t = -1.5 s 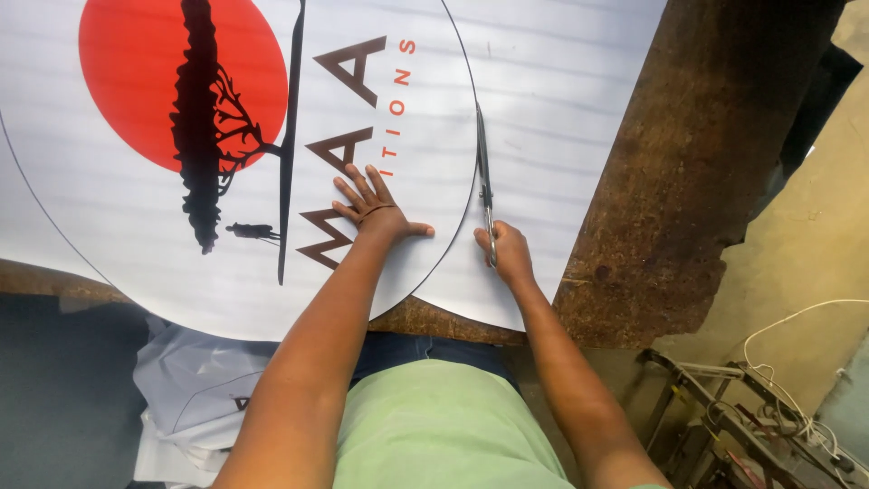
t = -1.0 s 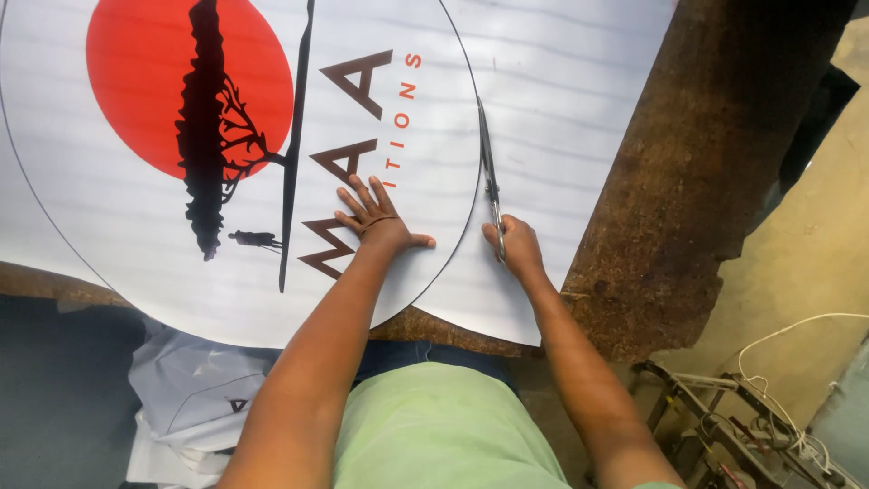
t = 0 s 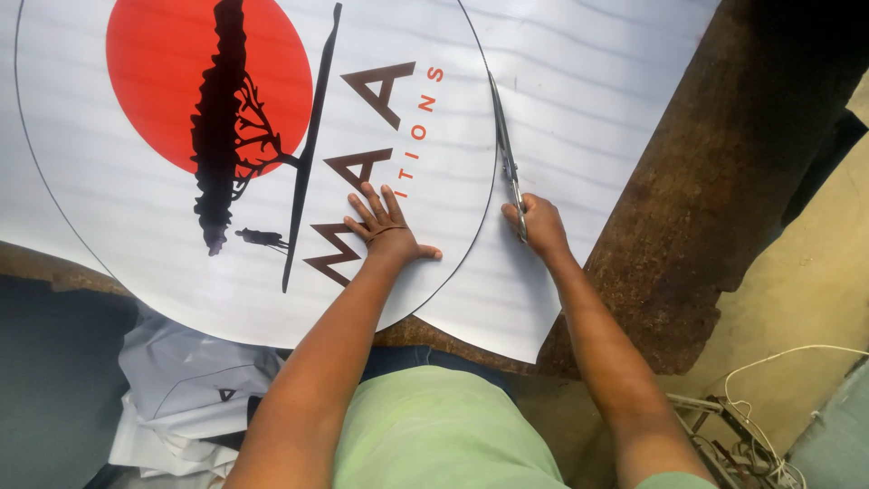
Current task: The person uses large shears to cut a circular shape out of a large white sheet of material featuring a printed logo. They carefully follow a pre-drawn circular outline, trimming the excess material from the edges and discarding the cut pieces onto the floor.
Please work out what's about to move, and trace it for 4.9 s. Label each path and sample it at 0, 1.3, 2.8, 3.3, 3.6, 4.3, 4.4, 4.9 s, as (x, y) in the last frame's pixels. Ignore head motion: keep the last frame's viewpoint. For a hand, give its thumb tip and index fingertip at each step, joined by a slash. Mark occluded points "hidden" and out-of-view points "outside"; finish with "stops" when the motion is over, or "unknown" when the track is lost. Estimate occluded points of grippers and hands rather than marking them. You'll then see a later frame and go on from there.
large metal shears: (509, 163) (509, 100) (496, 34) (485, 11) (485, 4) outside stops
right hand: (504, 207)/(514, 220) (510, 149)/(526, 159) (509, 86)/(530, 94) (503, 65)/(525, 72) (505, 62)/(525, 67) (495, 27)/(516, 29) (490, 22)/(512, 25) (498, 26)/(517, 29)

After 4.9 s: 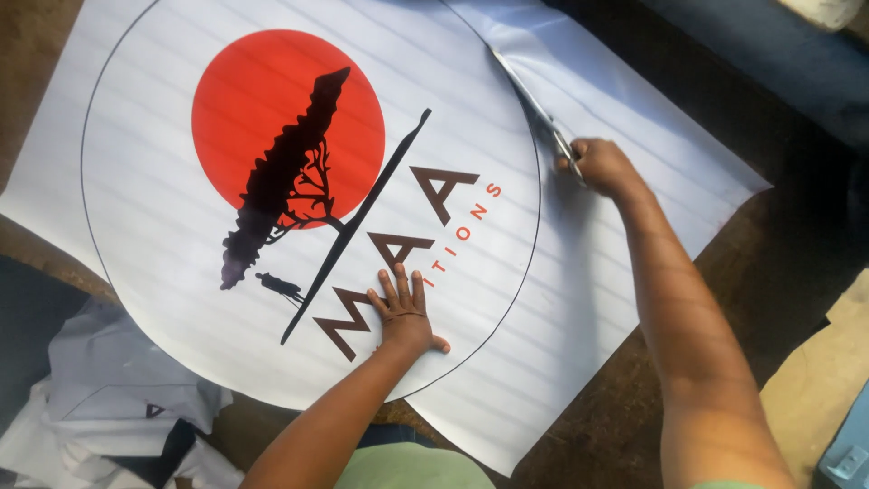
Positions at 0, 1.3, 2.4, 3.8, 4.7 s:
large metal shears: (547, 122) (470, 441) (274, 405) (173, 329) (168, 318)
large white sheet with printed logo: (339, 201) (339, 201) (339, 201) (299, 242) (284, 241)
left hand: (449, 348)/(415, 274) (432, 351)/(428, 269) (141, 225)/(142, 218) (125, 247)/(130, 252) (114, 246)/(120, 252)
right hand: (555, 171)/(569, 177) (443, 469)/outside (256, 451)/(263, 459) (166, 370)/(176, 381) (153, 354)/(167, 364)

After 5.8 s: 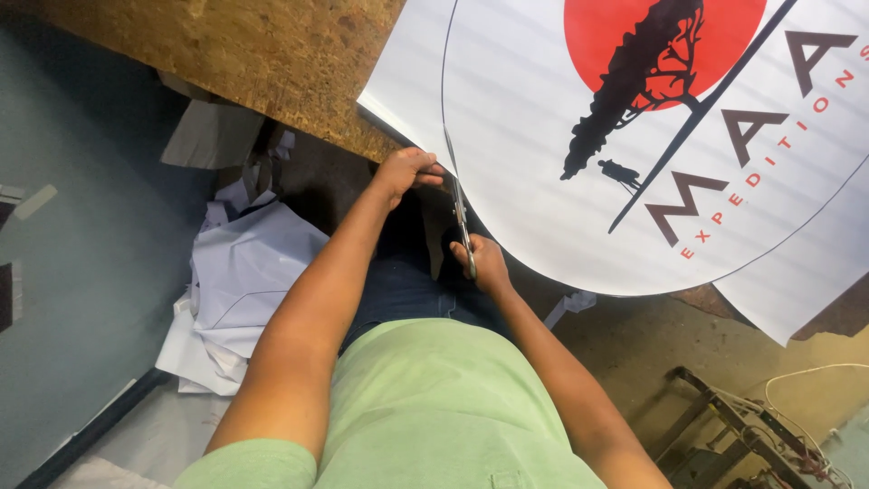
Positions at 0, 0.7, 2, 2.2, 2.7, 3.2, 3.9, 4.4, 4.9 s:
large metal shears: (460, 211) (453, 191) (441, 182) (437, 182) (432, 167) (427, 167) (443, 68) (442, 51) (441, 35)
large white sheet with printed logo: (676, 111) (677, 109) (669, 107) (670, 107) (670, 100) (672, 90) (677, 75) (677, 68) (678, 58)
white sheet offcut: hidden hidden hidden hidden hidden hidden (398, 70) (398, 64) (388, 54)
left hand: (436, 156)/(435, 160) (439, 156)/(434, 163) (409, 130)/(403, 145) (408, 131)/(402, 146) (412, 128)/(402, 147) (406, 129)/(398, 149) (398, 119)/(383, 138) (391, 116)/(373, 133) (376, 108)/(359, 128)
right hand: (450, 245)/(462, 259) (439, 227)/(452, 244) (419, 188)/(432, 210) (415, 190)/(428, 212) (409, 159)/(416, 181) (407, 149)/(416, 165) (398, 131)/(401, 138) (408, 115)/(403, 125) (416, 92)/(404, 107)

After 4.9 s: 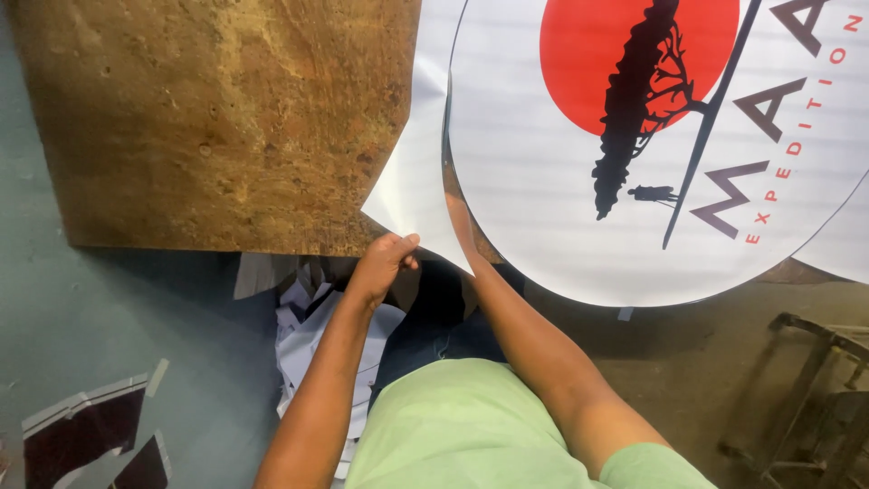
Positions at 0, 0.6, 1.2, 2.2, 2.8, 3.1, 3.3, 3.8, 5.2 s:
large metal shears: (445, 139) (442, 130) (439, 119) (441, 91) (447, 74) (449, 68) (448, 65) (439, 87) (733, 124)
white sheet offcut: (414, 187) (404, 187) (392, 189) (374, 194) (364, 199) (361, 197) (354, 197) (339, 191) (393, 348)
left hand: (419, 235)/(410, 256) (407, 237)/(397, 256) (395, 242)/(386, 261) (370, 250)/(367, 265) (357, 254)/(356, 268) (352, 252)/(353, 264) (343, 251)/(345, 263) (324, 231)/(329, 242) (356, 363)/(340, 362)
right hand: (441, 193)/(434, 207) (442, 181)/(438, 192) (432, 166)/(429, 177) (422, 135)/(419, 147) (418, 117)/(416, 131) (412, 112)/(409, 126) (413, 101)/(410, 116) (416, 121)/(416, 139) (717, 176)/(722, 169)

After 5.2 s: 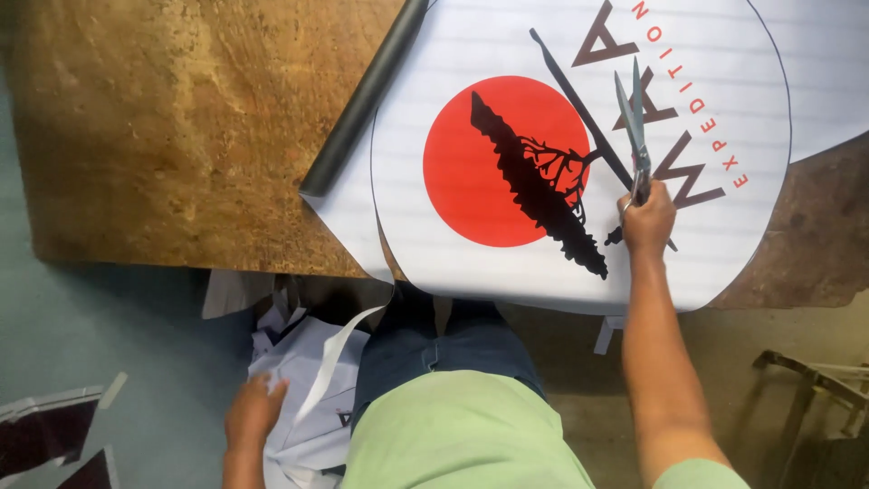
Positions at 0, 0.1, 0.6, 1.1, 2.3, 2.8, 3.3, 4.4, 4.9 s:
large metal shears: (638, 152) (623, 164) (522, 288) (418, 302) (388, 262) (381, 245) (379, 251) (368, 222) (369, 206)
large white sheet with printed logo: (577, 143) (577, 143) (581, 159) (573, 166) (587, 158) stops
left hand: (285, 377)/(274, 376) (311, 322)/(300, 312) (327, 146)/(329, 119) (305, 154)/(280, 123) (320, 200)/(288, 112) stops
right hand: (629, 200)/(634, 193) (604, 212)/(606, 210) (513, 326)/(520, 335) (417, 342)/(433, 346) (380, 296)/(391, 309) (370, 283)/(378, 296) (367, 279)/(377, 294) (345, 247)/(363, 269) (341, 231)/(354, 256)

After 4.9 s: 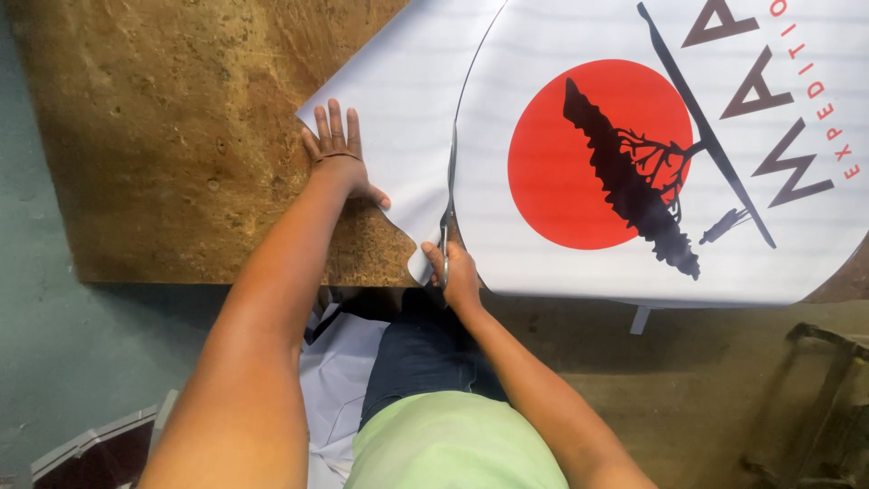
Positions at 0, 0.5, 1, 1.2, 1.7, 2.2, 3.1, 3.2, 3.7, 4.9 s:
large metal shears: (449, 211) (447, 198) (446, 185) (447, 182) (444, 166) (446, 141) (447, 121) (447, 117) (444, 120) (457, 57)
left hand: (393, 208)/(349, 112) (392, 208)/(349, 113) (393, 208)/(350, 113) (393, 208)/(349, 113) (392, 207)/(350, 113) (391, 207)/(350, 113) (392, 203)/(350, 112) (391, 203)/(349, 113) (382, 197)/(349, 112) (376, 196)/(347, 112)
right hand: (422, 240)/(434, 265) (419, 226)/(430, 252) (416, 217)/(427, 244) (415, 216)/(427, 243) (414, 192)/(423, 223) (416, 165)/(420, 199) (418, 146)/(422, 181) (420, 144)/(423, 178) (414, 142)/(418, 176) (426, 70)/(415, 112)

